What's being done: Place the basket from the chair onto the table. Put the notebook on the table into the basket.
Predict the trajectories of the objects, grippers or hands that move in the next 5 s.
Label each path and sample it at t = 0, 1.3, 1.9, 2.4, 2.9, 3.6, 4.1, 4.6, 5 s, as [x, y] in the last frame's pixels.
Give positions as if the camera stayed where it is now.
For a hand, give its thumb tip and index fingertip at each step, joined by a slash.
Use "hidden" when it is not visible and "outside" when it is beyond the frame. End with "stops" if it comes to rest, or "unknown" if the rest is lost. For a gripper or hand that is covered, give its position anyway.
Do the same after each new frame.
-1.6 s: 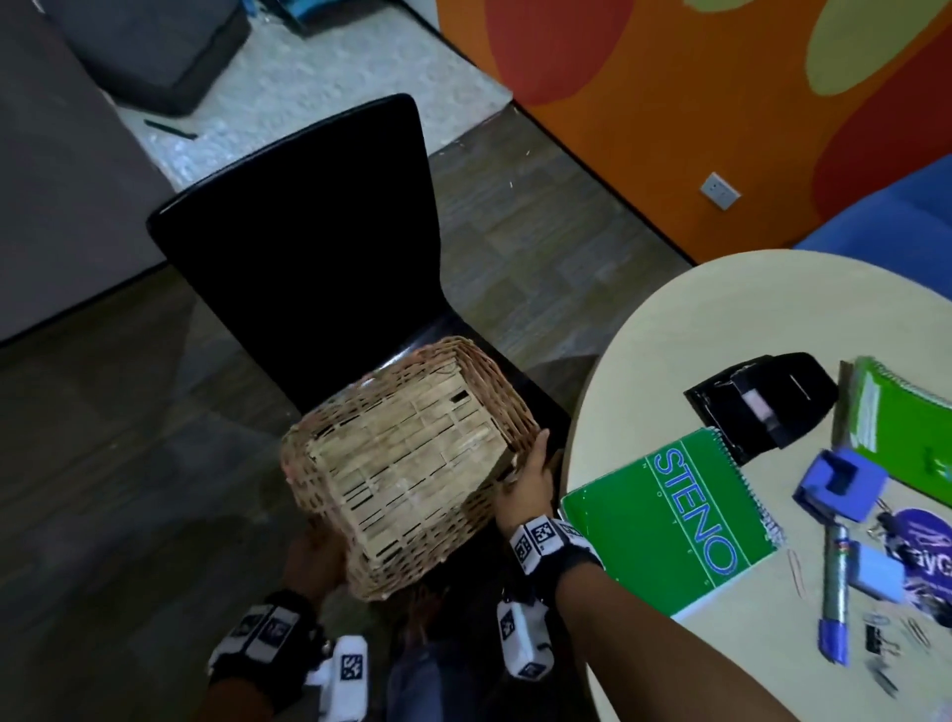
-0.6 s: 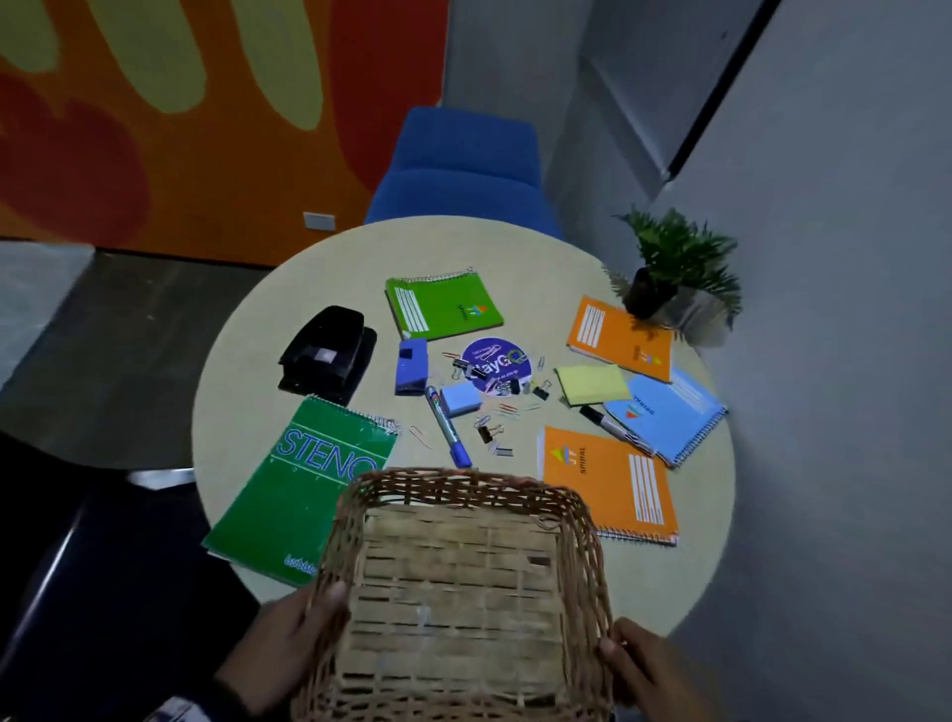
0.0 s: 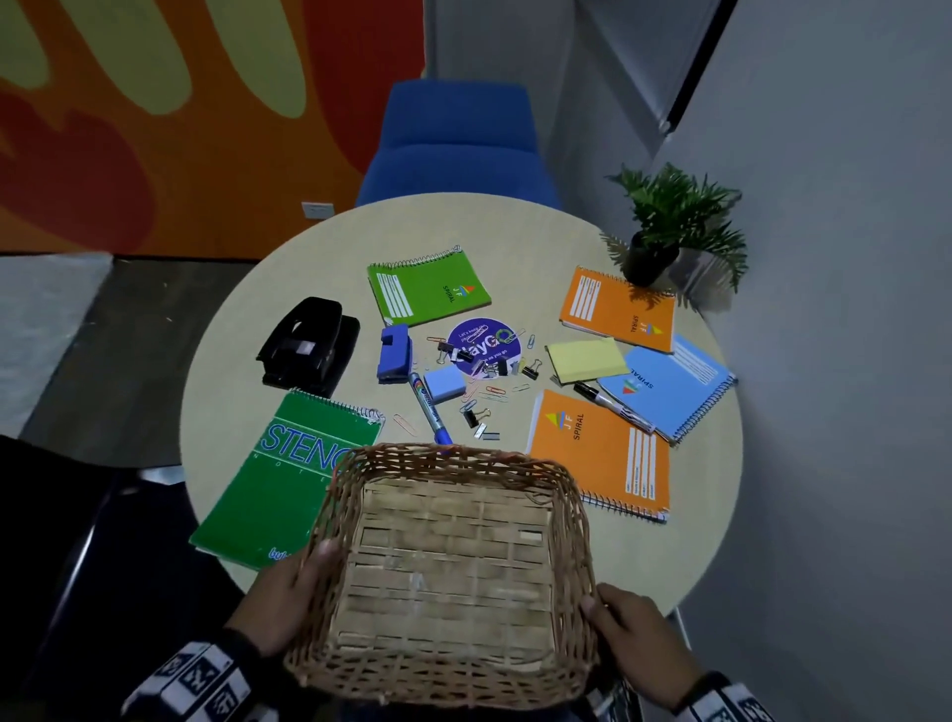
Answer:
wicker basket: [446, 573] [464, 591] stops
green steno notebook: [286, 479] [265, 489] [390, 563] [398, 577] [408, 575] stops
orange spiral notebook: [601, 453] [601, 453] [601, 453] [601, 453] [601, 453] [611, 444] [619, 438] [528, 521] [491, 577]
left hand: [330, 535]/[344, 567] [197, 523]/[185, 509] [334, 625]/[340, 588] [382, 627]/[388, 611] [401, 623]/[402, 616] unknown
right hand: [582, 596]/[605, 630] [331, 415]/[334, 400] [443, 462]/[427, 450] [442, 493]/[424, 460] [442, 550]/[431, 508] unknown

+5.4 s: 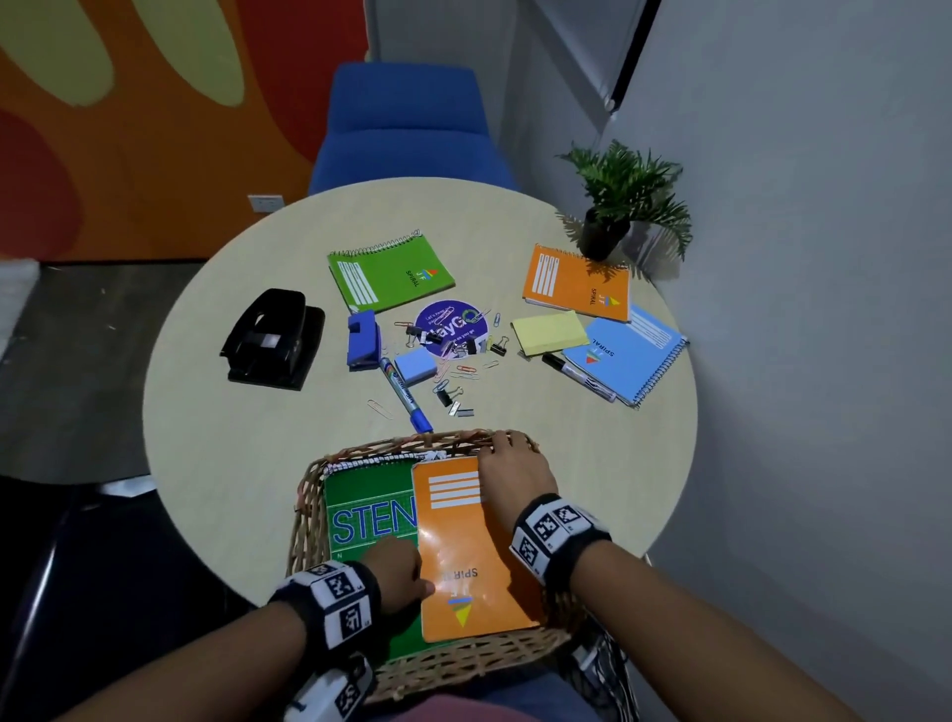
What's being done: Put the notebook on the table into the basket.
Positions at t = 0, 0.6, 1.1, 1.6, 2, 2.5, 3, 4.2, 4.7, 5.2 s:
orange spiral notebook: [473, 548] [485, 508] stops
light blue spiral notebook: [628, 354] [628, 354] [635, 347] [672, 340] [595, 401] [412, 546] [388, 559] hidden hidden [378, 525]
orange spiral notebook: [577, 283] [577, 283] [577, 283] [577, 283] [577, 283] [577, 283] [577, 283] [581, 282] [590, 261] [546, 328]
left hand: [432, 580]/[402, 590] [473, 509]/[438, 504] [605, 350]/[588, 348] [625, 359]/[642, 340] [510, 373]/[532, 377] [333, 470]/[355, 475] [348, 516]/[363, 490] [547, 281]/[535, 287] [535, 261]/[527, 260] [476, 285]/[477, 278]
right hand: [493, 476]/[490, 450] [600, 394]/[608, 395] [632, 385]/[640, 387] [682, 335]/[669, 353] [701, 410]/[647, 411] [472, 609]/[466, 536] [437, 587]/[425, 555] [619, 304]/[623, 310] [631, 298]/[626, 289] [575, 401]/[575, 364]

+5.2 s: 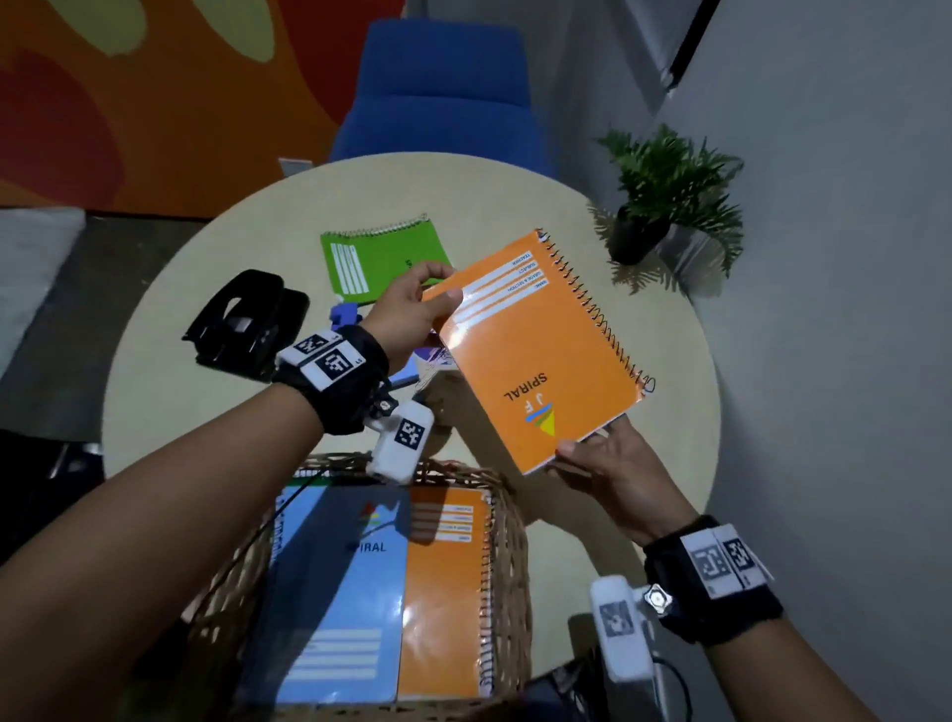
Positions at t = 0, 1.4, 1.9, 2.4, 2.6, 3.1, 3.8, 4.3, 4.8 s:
orange spiral notebook: [538, 350] [420, 595] [452, 616] stops
lime green spiral notebook: [379, 256] [379, 256] [379, 256] [394, 247] [415, 217] [379, 489] [330, 592] [335, 587] [327, 586]
left hand: [458, 291]/[459, 283] [414, 554]/[421, 524] [353, 253]/[349, 262] [348, 255]/[342, 263] [356, 228]/[366, 221] [268, 489]/[285, 439] outside/[256, 670] [300, 682]/[318, 572] [283, 488]/[286, 446]
right hand: [553, 449]/[565, 398] [439, 620]/[466, 595] [471, 274]/[469, 272] [445, 260]/[447, 259] [445, 247]/[453, 250] [430, 433]/[413, 417] [338, 508]/[336, 478] [395, 628]/[359, 530] [346, 501]/[346, 451]

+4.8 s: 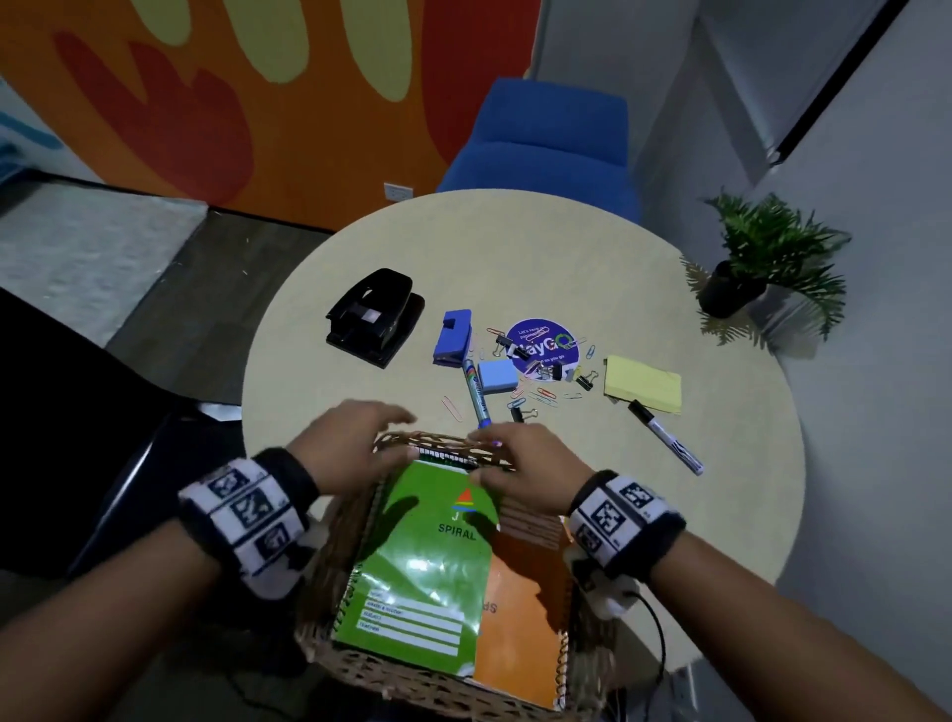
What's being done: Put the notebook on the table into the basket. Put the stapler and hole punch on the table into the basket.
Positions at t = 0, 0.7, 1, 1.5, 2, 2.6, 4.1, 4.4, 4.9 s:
large black hole punch: [375, 316] [379, 316] [371, 273] [516, 402] [557, 560] [550, 550] stops
small dark blue hole punch: [452, 336] [452, 336] [452, 336] [452, 336] [452, 336] [452, 336] [550, 670] [546, 679] [523, 658]
small light blue stapler: [497, 375] [497, 375] [497, 375] [497, 375] [497, 375] [497, 375] [607, 587] [587, 631] [541, 630]
left hand: [418, 455]/[418, 421] [355, 320]/[345, 320] [344, 279]/[337, 276] [482, 441]/[475, 403] [520, 596]/[522, 587] [496, 461]/[494, 445] [518, 694]/[541, 662] [519, 692]/[525, 665] [423, 580]/[429, 541]
right hand: [468, 478]/[466, 436] [390, 333]/[384, 330] [402, 287]/[400, 276] [559, 440]/[547, 404] [603, 596]/[585, 556] [596, 523]/[592, 491] [615, 572]/[603, 565] [590, 618]/[584, 610] [527, 589]/[540, 571]

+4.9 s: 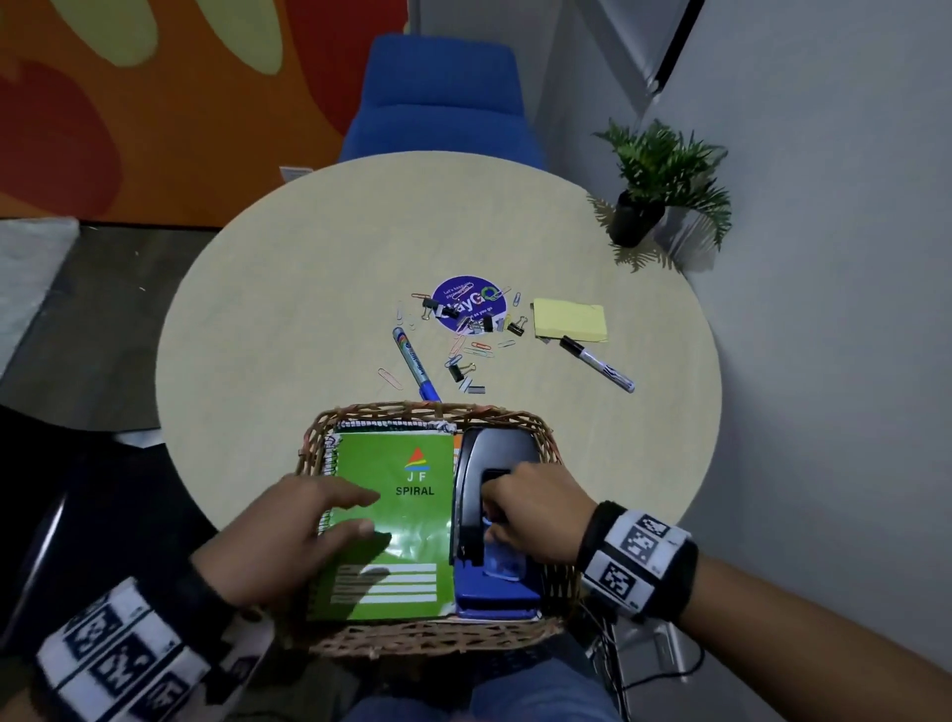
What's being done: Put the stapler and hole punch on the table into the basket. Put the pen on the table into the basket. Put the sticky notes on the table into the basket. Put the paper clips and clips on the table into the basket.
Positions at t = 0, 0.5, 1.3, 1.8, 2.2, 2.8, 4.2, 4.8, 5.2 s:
small light blue stapler: [504, 554] [507, 518] stops
blue marker: [415, 365] [421, 369] [429, 332] [432, 539] [428, 533] [438, 517] stops
black and white marker: [597, 363] [590, 355] [556, 384] [443, 548] [453, 530] stops
yellow sticky note pad: [570, 319] [570, 319] [570, 319] [570, 319] [570, 319] [556, 320] [377, 504] stops
pink paper clip: [388, 378] [388, 378] [388, 378] [388, 378] [388, 378] hidden hidden [398, 383] [390, 401]
left hand: [379, 534]/[384, 502] [422, 324]/[400, 336] [442, 324]/[424, 343] [429, 505]/[416, 525] [449, 537]/[424, 512] [386, 504]/[351, 503] [367, 362]/[374, 358] [377, 372]/[386, 377] [378, 392]/[377, 395]
right hand: [488, 524]/[498, 505] [593, 361]/[593, 349] [555, 385]/[563, 342] [434, 527]/[435, 515] [518, 423]/[535, 415] [569, 328]/[565, 303] [529, 333]/[520, 323] [523, 329]/[515, 330] [507, 319]/[508, 315]

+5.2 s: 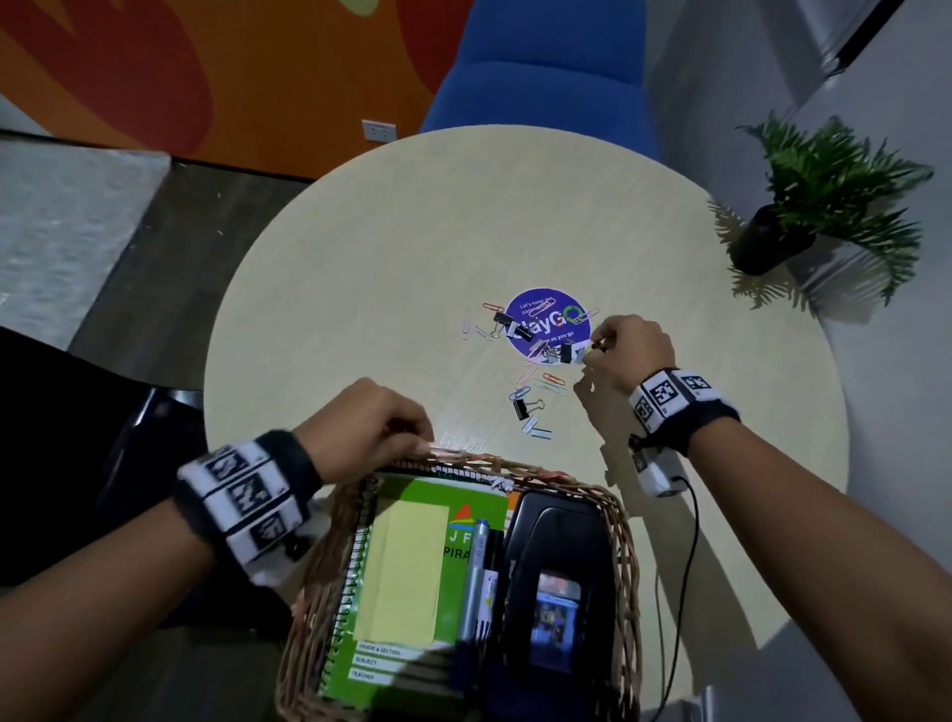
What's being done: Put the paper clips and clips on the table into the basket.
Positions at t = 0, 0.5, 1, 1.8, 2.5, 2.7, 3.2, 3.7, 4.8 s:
black binder clip: [598, 344] [431, 488] [441, 543] stops
black binder clip: [521, 408] [521, 408] [521, 408] [468, 453] [410, 504] [411, 553] stops
pink paper clip: [442, 450] [426, 563] stops
small silver staple strip: [530, 426] hidden hidden hidden hidden [441, 520] [439, 501] stops
pale purple paper clip: [466, 327] [466, 327] [466, 327] [466, 327] [466, 327] [466, 327] [466, 327] hidden [439, 393]
left hand: [430, 444]/[428, 446] [364, 476]/[382, 471] [455, 349]/[456, 353] [514, 411]/[519, 408] [425, 487]/[419, 495] [401, 448]/[410, 452] [441, 354]/[447, 352] [456, 336]/[452, 333] [440, 394]/[439, 395]
right hand: [590, 357]/[592, 350] [440, 491]/[433, 479] [538, 393]/[527, 385] [557, 419]/[562, 425] [486, 468]/[479, 465] [444, 516]/[443, 509] [538, 388]/[518, 385] [517, 424]/[513, 421] [476, 492]/[457, 485]

